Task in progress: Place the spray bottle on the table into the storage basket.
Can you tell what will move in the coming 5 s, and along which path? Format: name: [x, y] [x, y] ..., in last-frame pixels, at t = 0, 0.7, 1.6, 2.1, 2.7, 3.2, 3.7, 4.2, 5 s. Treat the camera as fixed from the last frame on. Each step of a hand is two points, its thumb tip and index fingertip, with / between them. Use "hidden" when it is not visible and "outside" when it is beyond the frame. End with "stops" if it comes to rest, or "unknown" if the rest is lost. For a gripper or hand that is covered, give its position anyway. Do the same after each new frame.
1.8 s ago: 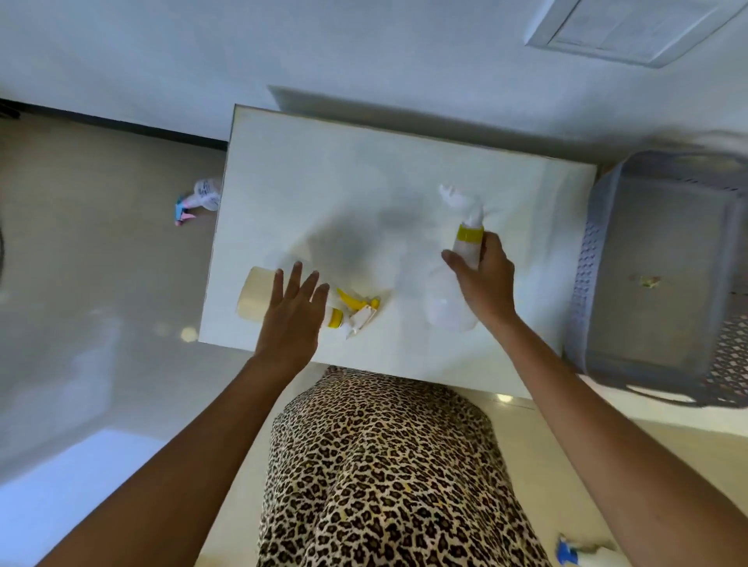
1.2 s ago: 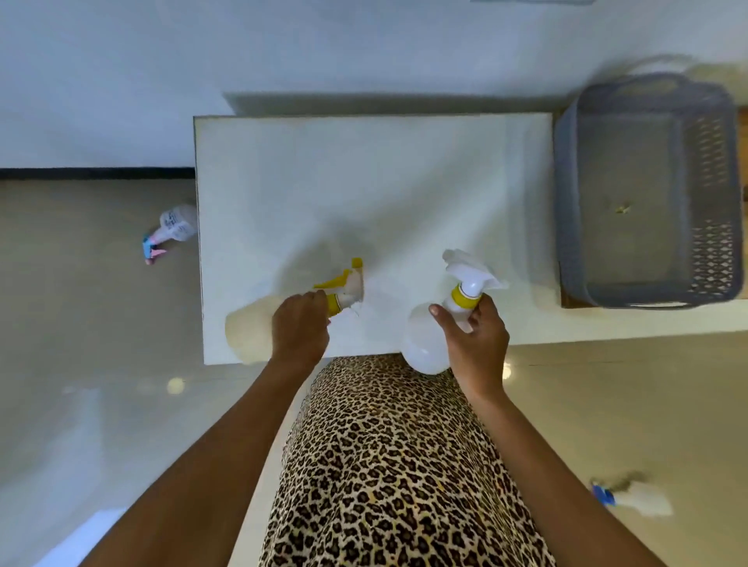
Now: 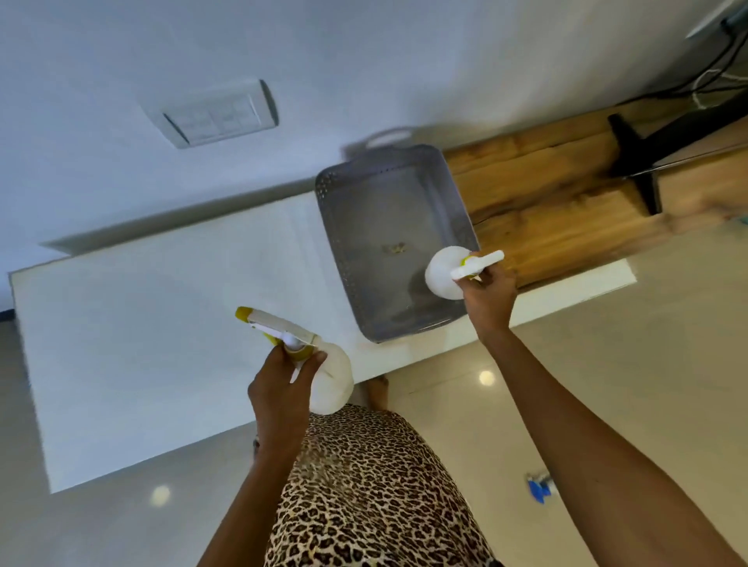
spray bottle with yellow trigger and yellow nozzle: [311, 362] [348, 325] [389, 272] [386, 286] [392, 280] stops
spray bottle with light blue and pink head: [56, 358] [56, 358] [56, 358] [56, 358] [56, 358] [56, 358] [56, 358] [56, 358] [76, 351]
left hand: [319, 350]/[311, 346] [361, 312]/[346, 304] [318, 293]/[276, 275] [287, 306]/[257, 288] [175, 365]/[151, 341] outside outside outside [8, 423]/[6, 418]
right hand: [453, 274]/[470, 258] [478, 285]/[544, 261] [403, 266]/[403, 252] [399, 284]/[394, 269] [289, 303]/[299, 248] outside outside outside [50, 382]/[50, 370]

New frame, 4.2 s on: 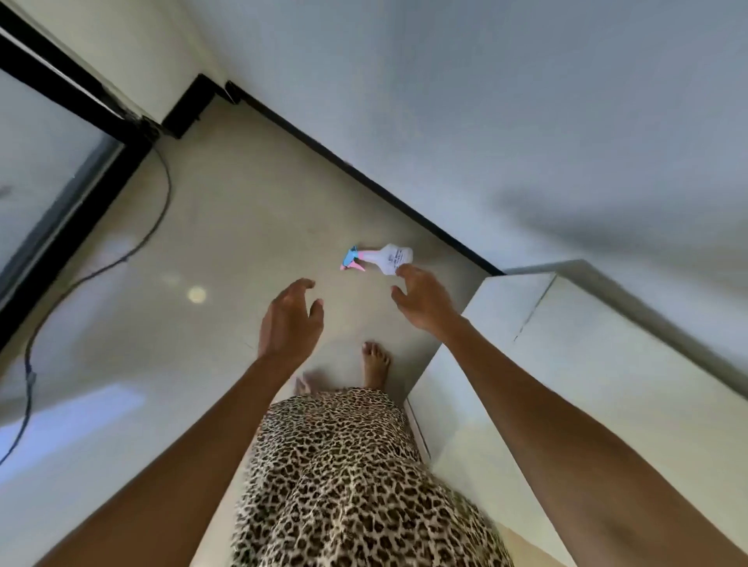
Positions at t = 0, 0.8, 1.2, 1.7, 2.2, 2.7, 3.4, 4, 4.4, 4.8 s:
spray bottle with light blue and pink head: [382, 258] [388, 263] [368, 273] [351, 309] hidden hidden outside outside outside outside
left hand: [317, 295]/[312, 279] [323, 280]/[320, 271] [322, 276]/[316, 264] [301, 247]/[303, 223] unknown
right hand: [391, 284]/[395, 272] [355, 267]/[361, 257] [346, 262]/[350, 252] [316, 262]/[363, 226] unknown

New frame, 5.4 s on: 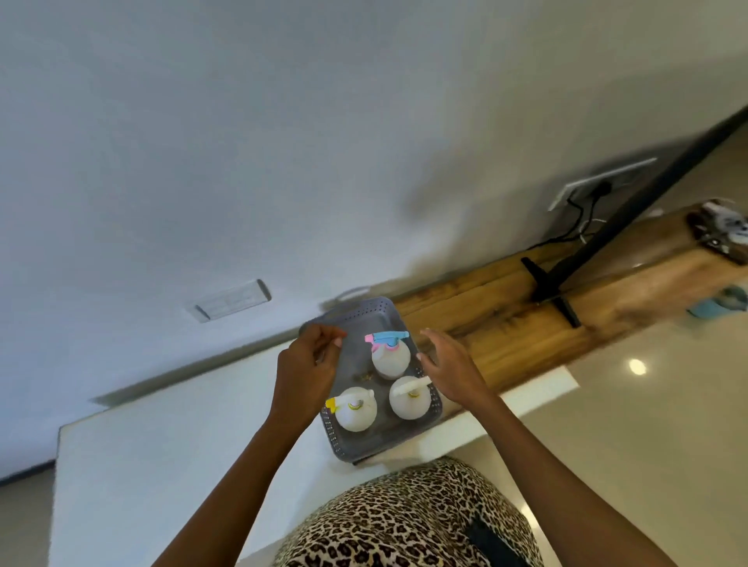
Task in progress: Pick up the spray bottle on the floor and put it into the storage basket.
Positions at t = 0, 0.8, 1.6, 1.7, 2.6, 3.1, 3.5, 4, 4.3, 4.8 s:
spray bottle with blue head and red label: hidden outside outside outside outside outside [634, 485] [376, 355] [342, 351] [336, 363]
left hand: [341, 341]/[348, 337] outside outside outside outside outside [613, 481]/[611, 456] [320, 387]/[316, 377] [292, 377]/[290, 369] [285, 373]/[283, 366]
right hand: [421, 355]/[424, 330] outside outside outside outside outside [617, 486]/[620, 457] [393, 332]/[377, 319] [353, 331]/[342, 331] [344, 349]/[331, 348]

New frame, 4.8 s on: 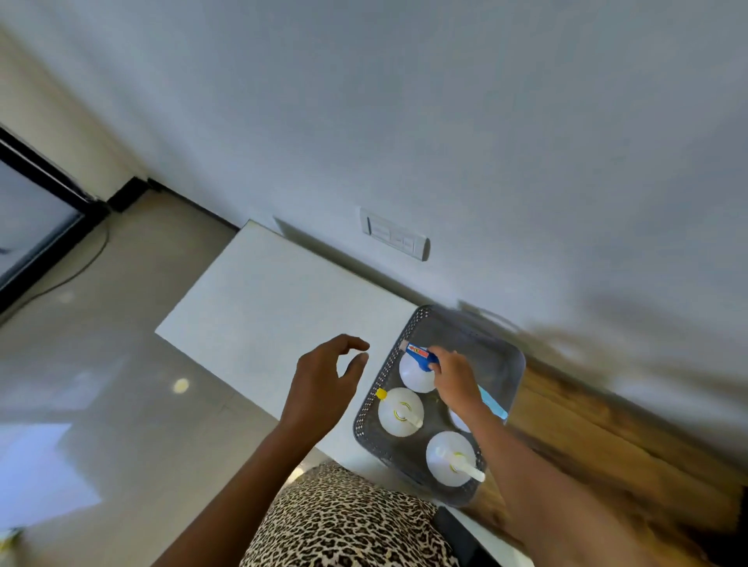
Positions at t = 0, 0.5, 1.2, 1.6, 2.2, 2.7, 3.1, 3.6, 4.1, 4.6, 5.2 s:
left hand: [361, 351]/[365, 343] [347, 358]/[352, 350] [314, 406]/[326, 409] outside outside outside outside outside outside outside unknown
right hand: [437, 365]/[428, 350] [428, 368]/[433, 338] [429, 474]/[447, 452] outside outside outside outside outside outside outside unknown

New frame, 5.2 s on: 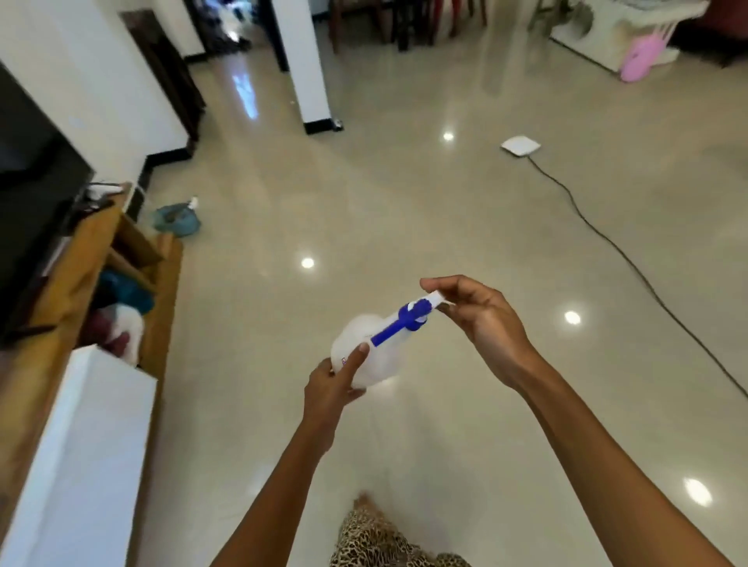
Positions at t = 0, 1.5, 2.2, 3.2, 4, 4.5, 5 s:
spray bottle with white head and navy trigger: [380, 340] outside outside outside stops
left hand: [357, 351]/[351, 355] outside outside outside outside outside outside
right hand: [439, 314]/[410, 292] outside outside outside outside unknown

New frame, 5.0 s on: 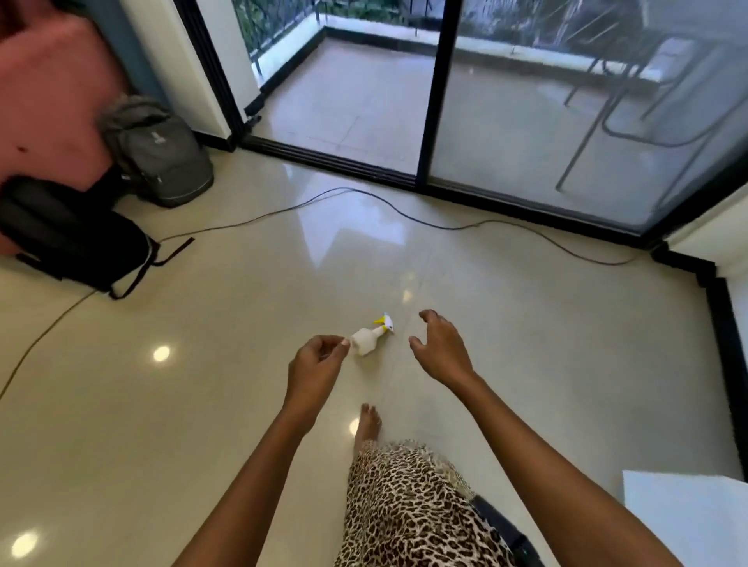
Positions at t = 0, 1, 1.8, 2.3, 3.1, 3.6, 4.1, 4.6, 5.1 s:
spray bottle with yellow trigger and blue nozzle: [369, 337] [369, 337] [371, 301] [394, 197] outside outside hidden hidden outside
left hand: [345, 336]/[346, 337] [361, 305]/[354, 302] [373, 312]/[358, 300] [387, 232]/[386, 202] outside outside unknown
right hand: [411, 333]/[420, 315] [374, 307]/[377, 309] [369, 290]/[373, 299] [397, 171]/[419, 166] outside outside unknown

